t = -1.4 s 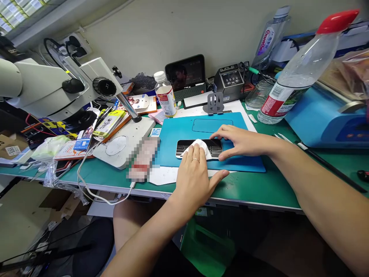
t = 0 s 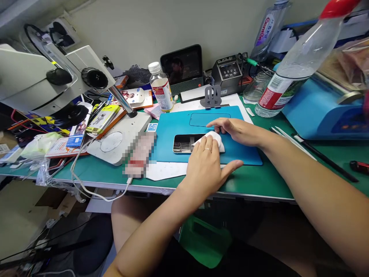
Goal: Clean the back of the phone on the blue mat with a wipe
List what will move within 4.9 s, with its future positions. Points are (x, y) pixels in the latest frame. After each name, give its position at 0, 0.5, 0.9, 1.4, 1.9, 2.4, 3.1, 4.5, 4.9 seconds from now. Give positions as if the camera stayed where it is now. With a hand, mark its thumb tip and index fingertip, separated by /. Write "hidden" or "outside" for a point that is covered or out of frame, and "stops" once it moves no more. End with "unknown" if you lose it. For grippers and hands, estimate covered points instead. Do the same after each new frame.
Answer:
white cleaning wipe: (212, 142) (215, 139) (217, 140) (215, 140) (211, 140) (209, 142) (194, 138) (179, 137) (183, 136)
left hand: (243, 163)/(215, 138) (246, 159)/(219, 137) (246, 162)/(220, 138) (242, 161)/(217, 138) (240, 163)/(213, 138) (238, 165)/(212, 139) (212, 151)/(196, 136) (196, 147)/(181, 136) (199, 149)/(184, 134)
right hand: (227, 118)/(206, 128) (225, 118)/(206, 129) (223, 118)/(206, 129) (225, 118)/(207, 129) (225, 118)/(206, 129) (225, 118)/(207, 129) (210, 139)/(207, 133) (228, 117)/(207, 131) (227, 117)/(207, 132)

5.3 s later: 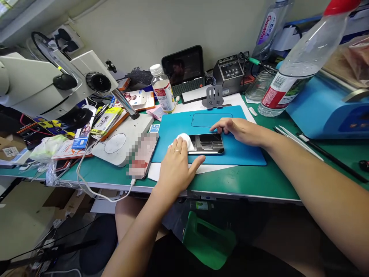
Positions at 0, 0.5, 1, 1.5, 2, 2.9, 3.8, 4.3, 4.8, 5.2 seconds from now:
white cleaning wipe: (183, 142) (191, 139) (199, 140) (216, 143) (216, 145) (186, 144) (187, 140) (189, 138) (192, 136) (189, 139)
left hand: (202, 158)/(185, 140) (214, 157)/(192, 138) (227, 159)/(202, 137) (248, 168)/(219, 140) (252, 173)/(220, 143) (200, 159)/(189, 142) (203, 156)/(190, 140) (207, 154)/(190, 136) (213, 154)/(194, 134) (209, 162)/(190, 138)
right hand: (227, 118)/(209, 132) (228, 118)/(209, 132) (230, 117)/(209, 132) (230, 117)/(209, 131) (228, 116)/(209, 131) (229, 116)/(210, 131) (229, 116)/(209, 130) (227, 116)/(210, 131) (227, 114)/(210, 130) (217, 121)/(210, 133)

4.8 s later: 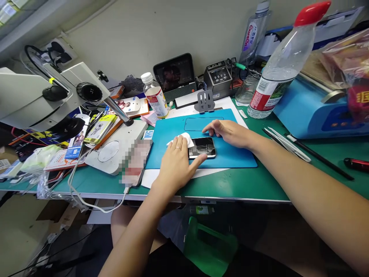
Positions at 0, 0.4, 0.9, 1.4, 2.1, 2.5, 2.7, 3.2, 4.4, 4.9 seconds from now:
white cleaning wipe: (184, 140) (180, 143) (175, 145) (178, 143) (182, 146) (187, 140) (186, 147) (178, 146) (175, 141) (173, 141)
left hand: (204, 156)/(186, 138) (200, 165)/(182, 142) (199, 172)/(179, 144) (202, 165)/(179, 140) (213, 170)/(185, 145) (219, 161)/(188, 140) (214, 165)/(188, 144) (199, 162)/(181, 145) (193, 153)/(176, 139) (189, 153)/(175, 139)
right hand: (214, 117)/(202, 133) (205, 124)/(202, 136) (201, 133)/(202, 137) (202, 130)/(202, 136) (207, 121)/(202, 135) (207, 121)/(203, 134) (204, 150)/(201, 138) (210, 156)/(198, 138) stops

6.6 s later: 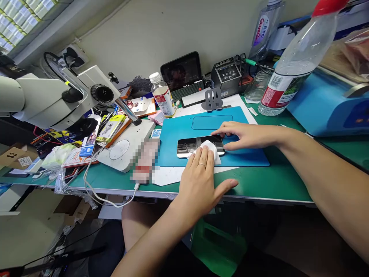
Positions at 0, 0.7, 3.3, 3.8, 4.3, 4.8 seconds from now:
white cleaning wipe: (208, 150) (217, 141) (192, 147) (194, 146) (201, 143) (193, 146)
left hand: (237, 179)/(212, 149) (246, 163)/(218, 137) (209, 164)/(195, 142) (207, 163)/(200, 142) (222, 163)/(209, 142) (212, 165)/(199, 143)

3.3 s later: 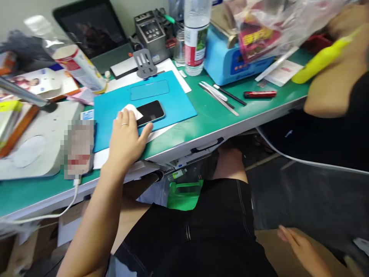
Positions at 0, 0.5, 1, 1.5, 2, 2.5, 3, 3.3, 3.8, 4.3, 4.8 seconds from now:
white cleaning wipe: (132, 112) (134, 111) (141, 107) (133, 111) (134, 110) (131, 112) (130, 113) (153, 103) (153, 100) (126, 116) (151, 98)
left hand: (151, 123)/(135, 108) (151, 124)/(142, 107) (163, 119)/(150, 104) (154, 123)/(140, 108) (155, 121)/(141, 106) (149, 122)/(138, 108) (145, 124)/(136, 112) (163, 116)/(156, 102) (162, 113)/(156, 99) (136, 126)/(129, 112) (167, 108)/(159, 96)

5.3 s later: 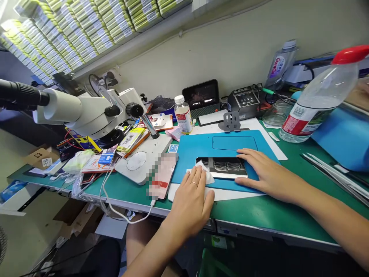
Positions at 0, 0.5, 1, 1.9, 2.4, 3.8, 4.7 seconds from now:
white cleaning wipe: (201, 172) (243, 168) (203, 170) (223, 168) (204, 166) (229, 174) (216, 168)
left hand: (212, 190)/(206, 171) (267, 189)/(244, 162) (221, 194)/(208, 168) (248, 197)/(227, 167) (228, 190)/(211, 165) (253, 205)/(232, 173) (243, 191)/(222, 166)
right hand: (235, 178)/(233, 155) (237, 180)/(234, 158) (236, 186)/(234, 155) (238, 186)/(233, 152) (240, 181)/(235, 153) stops

